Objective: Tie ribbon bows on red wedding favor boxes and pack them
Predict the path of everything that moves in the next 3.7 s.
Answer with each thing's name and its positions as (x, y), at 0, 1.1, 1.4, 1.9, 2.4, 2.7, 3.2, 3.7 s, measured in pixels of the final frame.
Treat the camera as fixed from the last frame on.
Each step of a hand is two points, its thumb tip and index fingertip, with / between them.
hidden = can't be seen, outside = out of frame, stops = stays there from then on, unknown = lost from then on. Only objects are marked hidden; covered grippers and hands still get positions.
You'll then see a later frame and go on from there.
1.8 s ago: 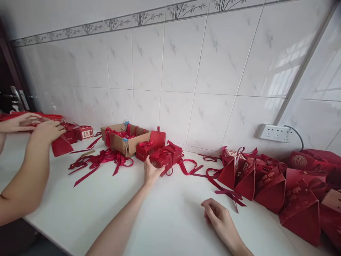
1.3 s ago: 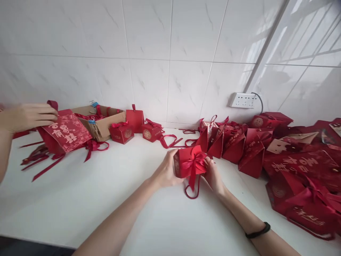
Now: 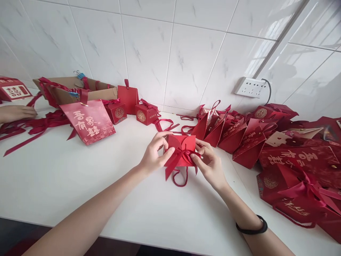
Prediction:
left hand: (172, 148)/(164, 153) (181, 154)/(172, 133) (181, 152)/(171, 136) (181, 152)/(170, 137) (182, 152)/(170, 137) (182, 152)/(171, 137) (179, 150)/(172, 132) (181, 158)/(183, 161)
right hand: (193, 153)/(199, 161) (188, 153)/(188, 153) (183, 160)/(189, 153) (178, 163)/(189, 138) (193, 148)/(192, 157) (194, 157)/(193, 140) (185, 164)/(197, 135) (182, 163)/(202, 135)

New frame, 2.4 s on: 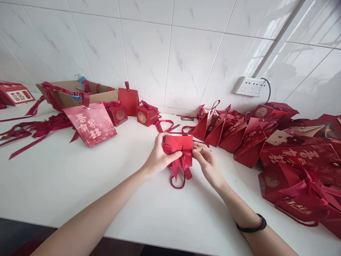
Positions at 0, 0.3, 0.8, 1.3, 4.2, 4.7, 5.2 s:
red hexagonal favor box with bow and cord handle: (178, 151) (178, 151) (183, 150) (186, 148) outside hidden hidden
left hand: (182, 152)/(171, 137) (182, 152)/(172, 137) (179, 151)/(173, 133) (181, 158)/(183, 161) unknown
right hand: (194, 148)/(193, 157) (194, 157)/(194, 140) (186, 164)/(197, 135) (183, 163)/(202, 136) outside unknown

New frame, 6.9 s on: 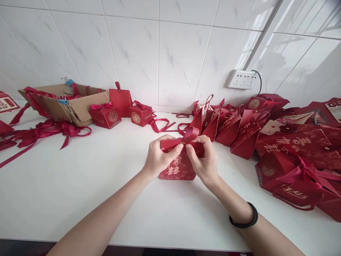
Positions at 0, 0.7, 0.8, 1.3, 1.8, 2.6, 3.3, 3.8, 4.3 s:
red floral favor box with red loop: (179, 161) (178, 161) (179, 161) (180, 164) (179, 165) (176, 167) stops
left hand: (182, 144)/(178, 148) (182, 143)/(179, 146) (184, 144)/(181, 146) (184, 144)/(185, 143) (183, 141)/(181, 149) (185, 138)/(186, 140) (182, 137)/(178, 144) (184, 137)/(179, 142) (181, 145)/(176, 150)
right hand: (189, 144)/(191, 145) (189, 135)/(189, 135) (190, 134)/(193, 134) (191, 139)/(189, 142) (188, 145)/(187, 147) (183, 149)/(186, 150) (182, 149)/(181, 150) (185, 150)/(184, 151) (186, 148)/(186, 150)

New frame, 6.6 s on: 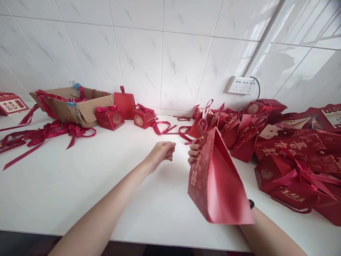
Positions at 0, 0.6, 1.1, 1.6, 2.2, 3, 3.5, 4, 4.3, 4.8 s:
red floral favor box with red loop: hidden (183, 162) (181, 152) (183, 167) (184, 178) (181, 178) (182, 175) (182, 174) (182, 173) hidden
left hand: (177, 144)/(170, 152) (180, 147)/(182, 152) (177, 143)/(173, 142) (177, 136)/(176, 141) (185, 143)/(182, 152) (184, 148)/(187, 151) (187, 143)/(185, 153) (185, 143)/(183, 152) (183, 143)/(179, 150) outside

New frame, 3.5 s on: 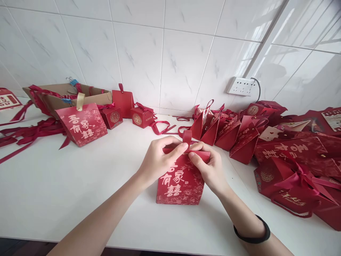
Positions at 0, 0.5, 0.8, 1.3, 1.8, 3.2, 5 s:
left hand: (187, 144)/(184, 155) (184, 144)/(182, 154) (183, 144)/(178, 151) outside unknown

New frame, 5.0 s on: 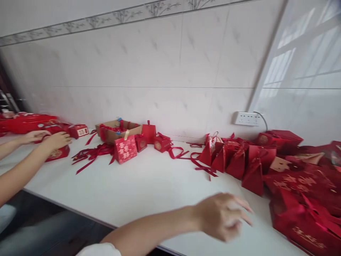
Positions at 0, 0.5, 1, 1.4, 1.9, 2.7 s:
red floral favor box with gold loop: (126, 149) (123, 150) (186, 165) (185, 173) (183, 178) (181, 178)
left hand: (240, 225)/(249, 227) (121, 147)/(115, 144) (182, 156)/(183, 157) (188, 165)/(188, 160) (190, 165)/(191, 171) (190, 166)/(190, 175)

